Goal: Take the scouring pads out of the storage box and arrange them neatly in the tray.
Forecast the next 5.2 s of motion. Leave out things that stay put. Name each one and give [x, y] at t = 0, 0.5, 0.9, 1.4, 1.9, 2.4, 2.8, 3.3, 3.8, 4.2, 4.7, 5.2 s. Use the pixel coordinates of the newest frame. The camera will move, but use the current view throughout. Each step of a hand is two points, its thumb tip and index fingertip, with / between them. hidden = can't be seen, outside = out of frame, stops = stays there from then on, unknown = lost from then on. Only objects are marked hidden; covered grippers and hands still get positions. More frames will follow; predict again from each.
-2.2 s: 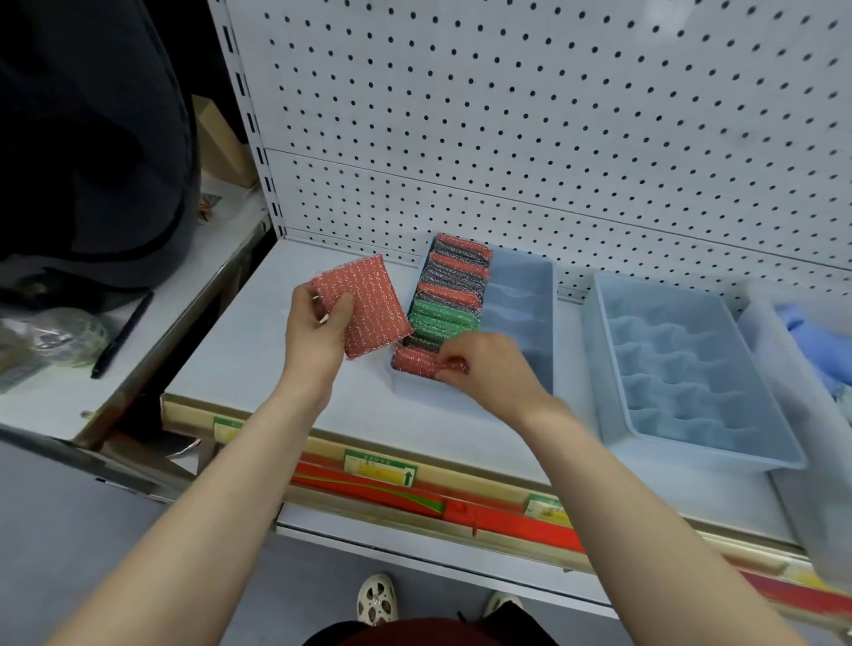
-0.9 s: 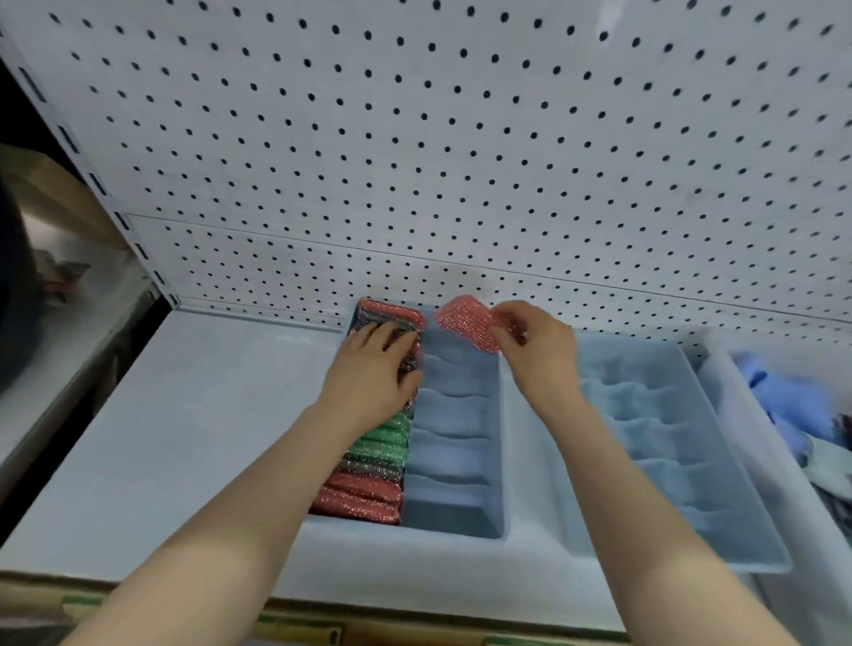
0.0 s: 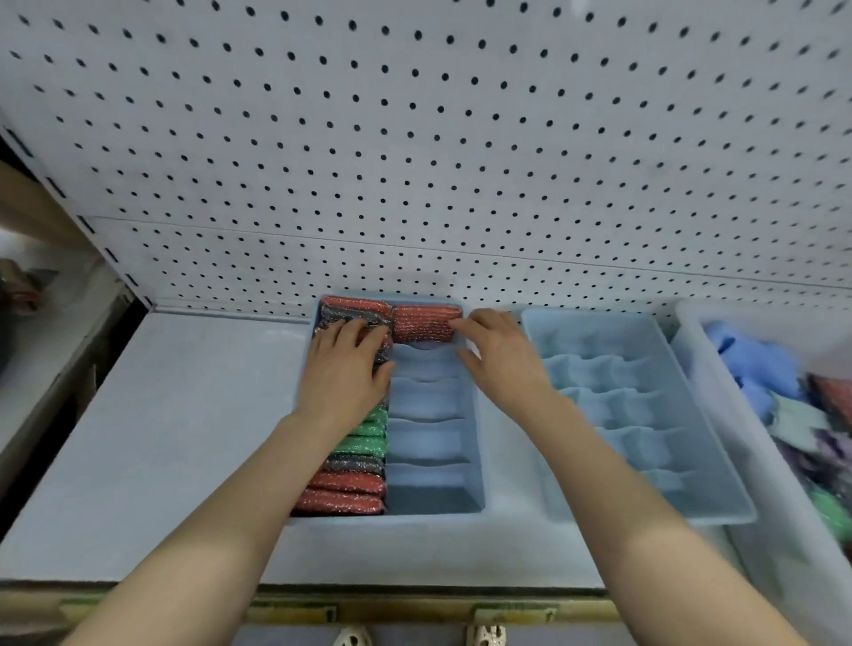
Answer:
red scouring pad: hidden outside outside outside outside outside [835, 397] outside outside [586, 315] [418, 324] [418, 319]
green scouring pad: hidden [840, 524] outside [814, 500] [822, 465] [836, 448] [833, 433] [829, 416] hidden hidden hidden hidden
gray scouring pad: hidden hidden hidden outside outside [819, 388] [825, 421] [825, 437] [759, 342] [444, 331] [266, 339] [309, 308]
gray scouring pad: hidden hidden hidden hidden hidden hidden hidden outside [809, 363] [493, 344] [322, 342] [358, 315]
gray scouring pad: hidden hidden hidden hidden hidden [819, 466] [808, 464] [797, 469] hidden hidden hidden hidden
left hand: [388, 362]/[380, 323] [679, 426]/[680, 385] [850, 545]/[797, 488] [790, 484]/[770, 445] [805, 477]/[778, 426] [845, 389]/[787, 355] [835, 434]/[802, 410] [827, 456]/[816, 389] [818, 363]/[768, 343] [498, 354]/[444, 320] [314, 346]/[278, 333] [355, 320]/[310, 297]
right hand: [464, 349]/[456, 322] outside/[847, 433] [851, 514]/[833, 465] outside outside outside [832, 421]/outside outside outside [614, 327]/[617, 307] [452, 317]/[439, 313] [366, 318]/[370, 309]

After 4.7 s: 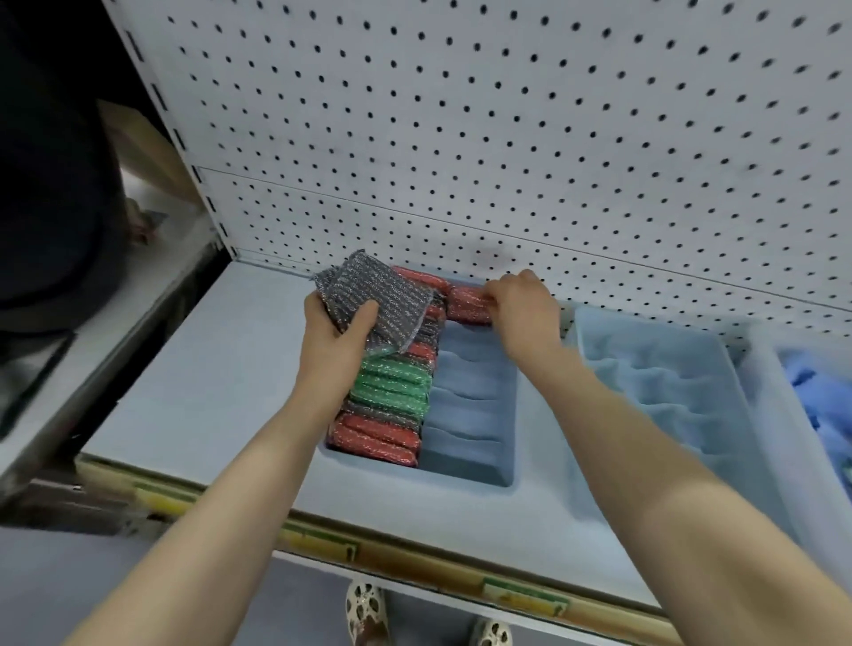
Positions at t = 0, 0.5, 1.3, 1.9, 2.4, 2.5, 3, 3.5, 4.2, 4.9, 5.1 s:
green scouring pad: hidden hidden hidden hidden [384, 293] [387, 300] [406, 299] [398, 309] [426, 311] [460, 340] [459, 342]
gray scouring pad: [333, 290] [374, 268] [397, 310] [409, 289] [479, 310] [466, 318] hidden hidden hidden hidden hidden
gray scouring pad: [381, 302] [417, 282] [466, 310] hidden hidden hidden hidden hidden hidden hidden hidden
gray scouring pad: hidden hidden hidden hidden [415, 290] [417, 299] [451, 306] [470, 325] [467, 323] stops
left hand: [374, 303]/[343, 288] [414, 284]/[376, 259] [384, 317]/[371, 278] [409, 290]/[398, 268] [373, 297]/[365, 265] [375, 303]/[368, 271] [392, 300]/[384, 281] [385, 316]/[378, 294] [413, 320]/[410, 289] [415, 359]/[415, 332] [415, 358]/[415, 330]
right hand: [505, 303]/[493, 298] [424, 285]/[429, 278] [489, 316]/[487, 306] [429, 295]/[433, 298] [510, 311]/[499, 297] [500, 322]/[486, 314] [470, 286]/[461, 279] [503, 320]/[487, 307] [433, 317]/[430, 299] [481, 342]/[476, 324] [479, 346]/[470, 329]

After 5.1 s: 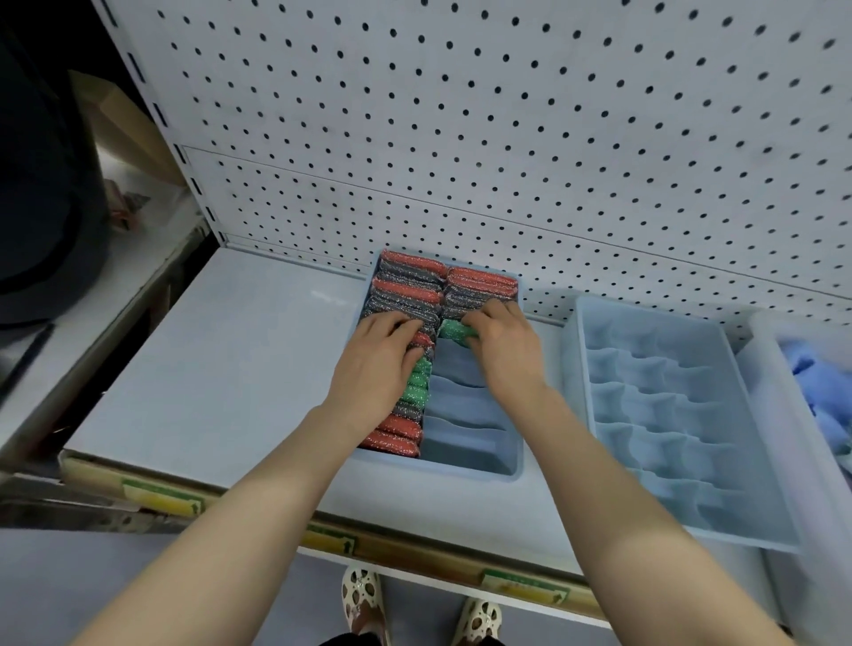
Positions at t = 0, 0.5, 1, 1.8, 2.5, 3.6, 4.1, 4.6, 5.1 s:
gray scouring pad: hidden outside outside outside outside [472, 356] [459, 381] stops
red scouring pad: hidden outside outside outside outside [409, 291] [423, 293] [486, 347] [456, 362]
gray scouring pad: hidden outside outside outside outside hidden [376, 274] [406, 287] [397, 297]
green scouring pad: hidden outside outside outside outside [343, 287] [362, 283] [370, 307] [363, 320]
gray scouring pad: hidden outside outside outside outside hidden hidden [384, 345] [380, 355]
left hand: [413, 348]/[414, 320] [557, 378]/[573, 356] outside outside outside [385, 294]/[338, 271] [409, 290]/[382, 261] [365, 300]/[358, 276] [360, 313]/[352, 286]
right hand: [478, 336]/[469, 318] [746, 440]/[762, 399] outside outside outside [496, 345]/[485, 329] [447, 296]/[453, 284] [508, 345]/[508, 333] [463, 364]/[467, 321]

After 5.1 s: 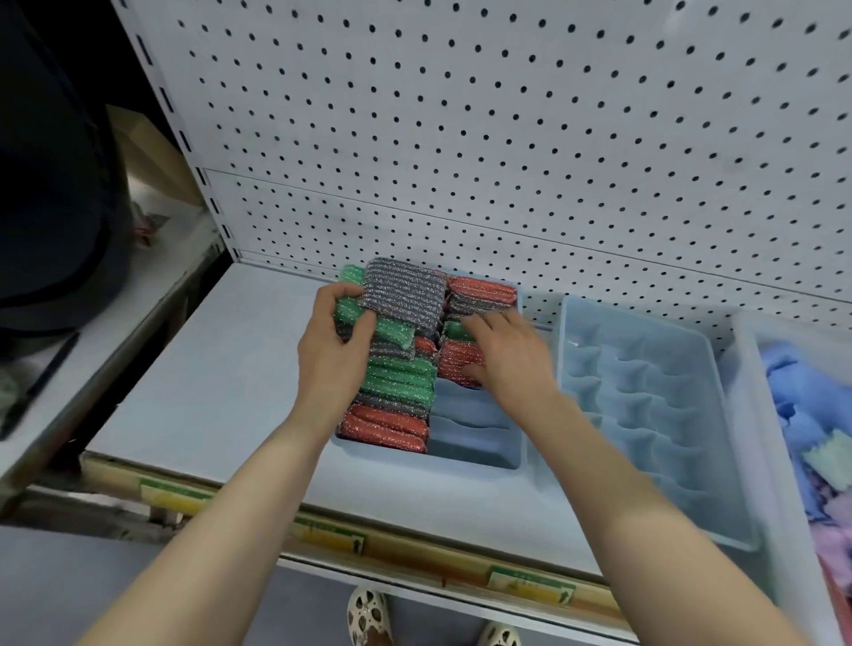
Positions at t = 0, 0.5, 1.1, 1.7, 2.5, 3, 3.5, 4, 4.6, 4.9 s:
red scouring pad: [459, 361] [478, 355] stops
gray scouring pad: [405, 294] [414, 296] [463, 371] [481, 381] hidden hidden hidden hidden hidden hidden
green scouring pad: [373, 320] [384, 324] [407, 313] [438, 333] [461, 393] [468, 384] [474, 376] stops
gray scouring pad: [389, 350] hidden hidden [406, 363] [405, 363] [484, 390] [465, 404] [499, 416] stops
left hand: [370, 314]/[362, 290] [380, 316]/[373, 290] [390, 324]/[386, 294] [428, 344]/[415, 298] [389, 355]/[375, 312] [416, 404]/[419, 370] [412, 403]/[417, 375] [500, 381]/[504, 366] [851, 624]/outside outside
right hand: [467, 366]/[469, 325] [469, 296]/[475, 291] [495, 371]/[485, 360] [448, 330]/[457, 309] [467, 366]/[472, 344] [516, 386]/[510, 366] [485, 399]/[483, 382] [689, 402]/[685, 370] outside outside

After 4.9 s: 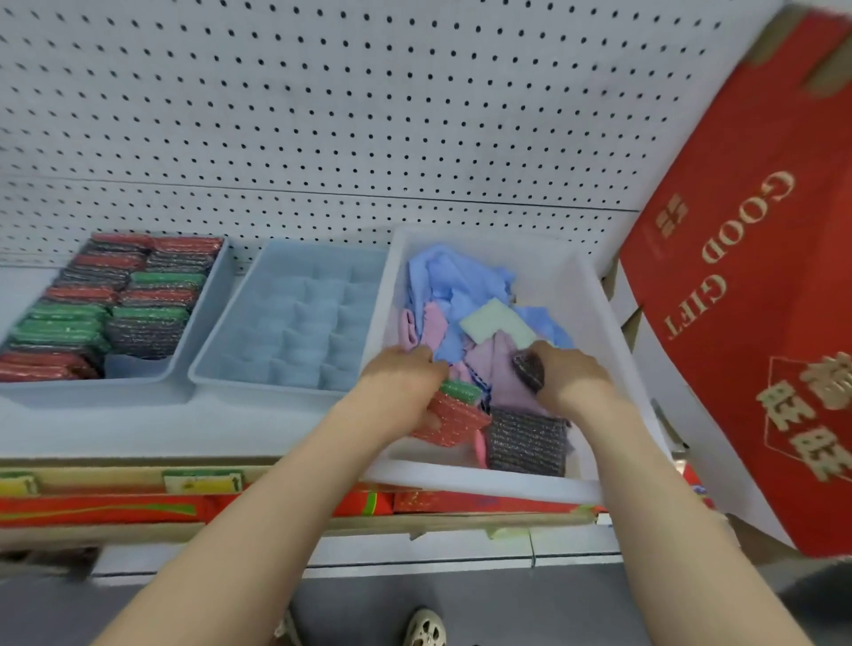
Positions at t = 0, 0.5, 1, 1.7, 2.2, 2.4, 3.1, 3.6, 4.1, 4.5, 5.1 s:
gray scouring pad: [526, 442] [526, 442] [514, 406] [161, 269] [132, 342] [102, 334] hidden hidden hidden hidden hidden
gray scouring pad: [528, 368] [464, 326] [426, 302] outside outside outside [118, 325] [123, 358] [127, 349] stops
red scouring pad: [453, 420] [482, 288] [453, 269] [34, 215] [44, 257] [25, 244] [10, 264] [30, 285] [68, 284] [127, 344] [124, 361]
green scouring pad: [461, 392] [449, 284] [404, 260] [142, 263] outside outside outside outside outside [25, 305] [68, 312]
left hand: [437, 421]/[436, 373] [469, 320]/[448, 294] [428, 303]/[402, 275] outside [1, 287]/outside outside outside [18, 304]/outside [38, 307]/[13, 277] [34, 330]/outside [50, 346]/[27, 293]
right hand: [539, 390]/[534, 358] [491, 324]/[482, 310] [511, 400]/[506, 377] [183, 274]/[186, 259] [170, 343]/[164, 339] [79, 300]/[102, 301] [146, 319]/[162, 313] [139, 351]/[146, 333] [76, 286]/[94, 281] [130, 332]/[130, 319] [89, 323]/[92, 308]

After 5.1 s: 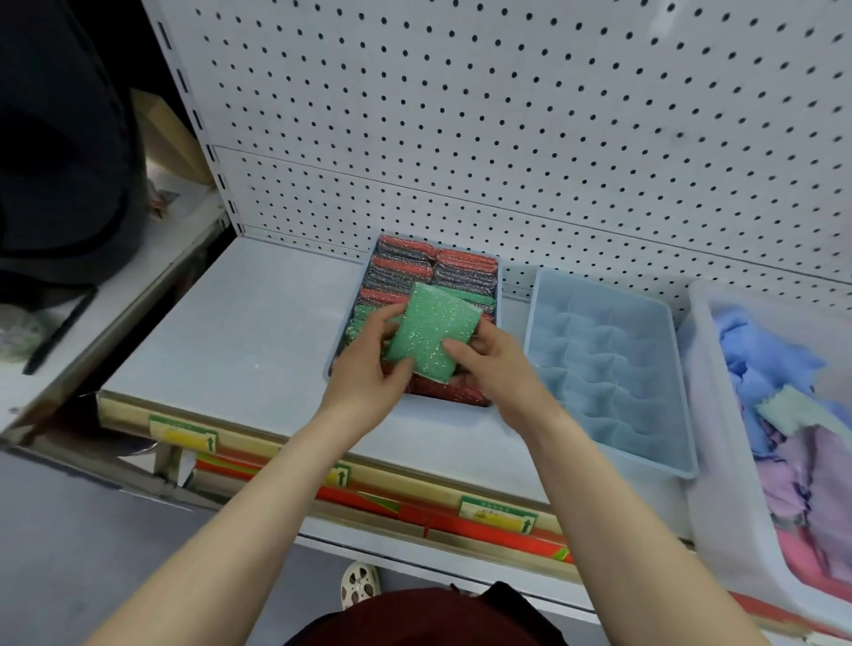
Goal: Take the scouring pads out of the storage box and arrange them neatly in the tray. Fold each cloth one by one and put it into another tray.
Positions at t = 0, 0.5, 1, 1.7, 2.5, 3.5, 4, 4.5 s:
green scouring pad: [434, 332] [430, 385] [424, 386] [470, 396] stops
pale green cloth: [799, 412] [799, 412] [799, 412] [799, 412] outside [795, 255] [700, 254] [734, 229]
left hand: [409, 360]/[407, 308] [399, 377]/[404, 360] [399, 376]/[405, 366] [412, 355]/[412, 359] [751, 338]/[752, 290] [738, 176]/[750, 167] [708, 158]/[707, 155] [721, 194]/[711, 120]
right hand: [444, 345]/[442, 328] [458, 381]/[441, 374] [436, 393]/[435, 389] [466, 378]/[458, 367] [831, 337]/[840, 343] outside/[838, 174] [760, 154]/[761, 169] [759, 159]/[769, 135]

